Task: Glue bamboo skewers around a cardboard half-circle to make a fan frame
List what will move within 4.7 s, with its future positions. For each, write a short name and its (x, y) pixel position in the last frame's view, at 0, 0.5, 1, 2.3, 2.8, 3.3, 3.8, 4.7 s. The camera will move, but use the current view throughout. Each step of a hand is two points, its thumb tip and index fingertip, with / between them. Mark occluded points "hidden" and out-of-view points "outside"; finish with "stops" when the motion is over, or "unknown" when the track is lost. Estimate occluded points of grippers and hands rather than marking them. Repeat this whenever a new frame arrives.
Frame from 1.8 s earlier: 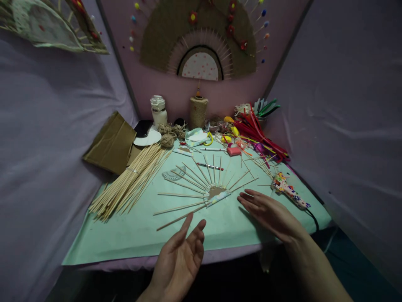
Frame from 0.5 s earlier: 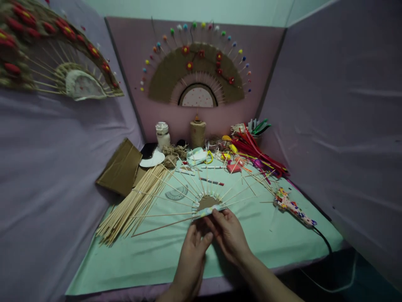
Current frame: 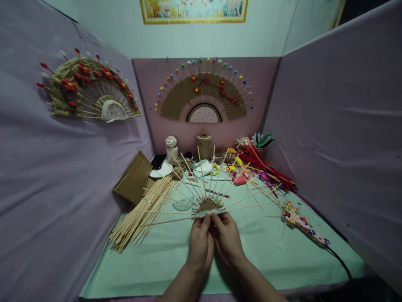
bamboo skewer fan frame: (207, 205) (201, 194) (211, 202) (211, 206) stops
left hand: (209, 213)/(210, 211) (202, 198)/(201, 200) (208, 203)/(209, 206) (211, 208)/(205, 200) (210, 208)/(205, 200) (211, 209)/(206, 198) (213, 210)/(208, 200) (214, 211)/(209, 200)
right hand: (212, 211)/(210, 210) (231, 219)/(229, 214) (216, 166)/(217, 159) (220, 176)/(230, 171) (219, 177)/(230, 172) (217, 189)/(217, 184) (216, 193)/(224, 189) (217, 194)/(224, 189)

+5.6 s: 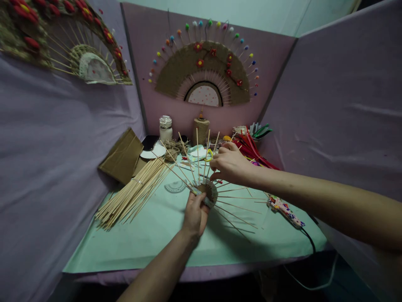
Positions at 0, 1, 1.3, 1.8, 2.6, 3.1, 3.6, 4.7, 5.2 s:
bamboo skewer fan frame: (206, 191) (203, 190) (207, 193) (208, 193) (209, 194) (206, 193) (194, 187) (206, 223) (210, 224)
colorful patterned hot glue gun: (285, 211) (285, 211) (285, 211) (285, 211) (285, 211) (285, 211) (285, 211) (285, 206) (288, 201)
left hand: (207, 192)/(203, 184) (203, 192)/(200, 187) (206, 193)/(204, 186) (208, 195)/(206, 188) (208, 194)/(206, 185) (204, 192)/(202, 185) (194, 187)/(194, 180) (204, 227)/(202, 217) (206, 226)/(207, 219)
right hand: (212, 178)/(217, 172) (219, 152)/(219, 152) (208, 170)/(209, 162) (208, 180)/(213, 166) (209, 180)/(213, 166) (205, 174)/(210, 164) (215, 225)/(217, 225) (277, 209)/(277, 206) (288, 206)/(287, 201)

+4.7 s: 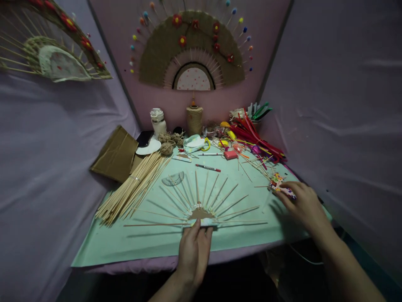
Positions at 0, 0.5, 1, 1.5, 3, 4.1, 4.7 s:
colorful patterned hot glue gun: (284, 190) (290, 184) (293, 190) stops
left hand: (200, 217)/(198, 208) (202, 216)/(203, 209) (218, 252)/(227, 239) (214, 240)/(223, 227) (208, 228)/(214, 215) stops
right hand: (276, 193)/(276, 190) (289, 188)/(289, 183) (249, 179)/(247, 175) (212, 164)/(208, 163) (204, 184)/(204, 186) (203, 205)/(205, 199) (204, 204)/(206, 198)

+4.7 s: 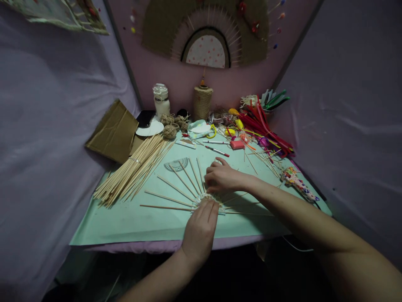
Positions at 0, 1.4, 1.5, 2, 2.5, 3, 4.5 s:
right hand: (208, 192)/(210, 186) (211, 190)/(213, 187) (212, 188)/(213, 187) (212, 187)/(211, 190) (214, 189)/(209, 185) (217, 185)/(213, 184) (208, 188)/(210, 183)

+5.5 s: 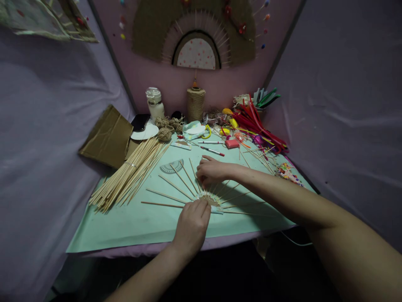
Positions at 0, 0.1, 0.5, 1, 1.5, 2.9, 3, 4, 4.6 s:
left hand: (210, 210)/(212, 207) (211, 211)/(212, 207) (210, 211)/(212, 208) (210, 212)/(213, 206) (203, 184)/(210, 181) (203, 185)/(205, 182) (203, 185)/(206, 181) (203, 209)/(208, 202) (212, 228)/(220, 219)
right hand: (203, 187)/(204, 184) (203, 187)/(204, 183) (203, 187)/(202, 181) (229, 189)/(229, 185) (209, 213)/(207, 187) (205, 212)/(204, 187) (205, 212)/(204, 188) (210, 225)/(208, 201) (209, 151)/(207, 148)

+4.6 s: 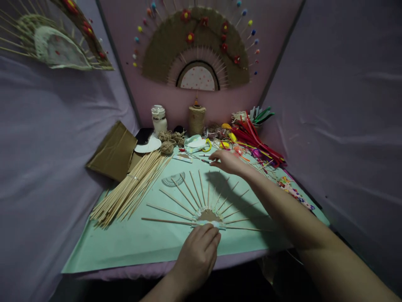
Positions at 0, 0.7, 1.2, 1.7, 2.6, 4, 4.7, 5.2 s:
colorful patterned hot glue gun: (295, 194) (295, 194) (295, 194) (289, 188) (327, 187) (332, 201) (232, 217) (217, 216)
fabric-covered cardboard half-circle: (183, 156) (192, 150) (215, 247) (208, 255) (191, 274) (267, 147) (175, 290) (179, 288)
left hand: (215, 245)/(223, 235) (213, 251)/(220, 239) (213, 251)/(212, 226) unknown
right hand: (210, 164)/(208, 161) (200, 154)/(201, 157) (220, 257)/(215, 259) (286, 199)/(285, 192) (314, 193)/(313, 197) (331, 206)/(319, 209) (232, 226)/(238, 242) (213, 223)/(224, 238)

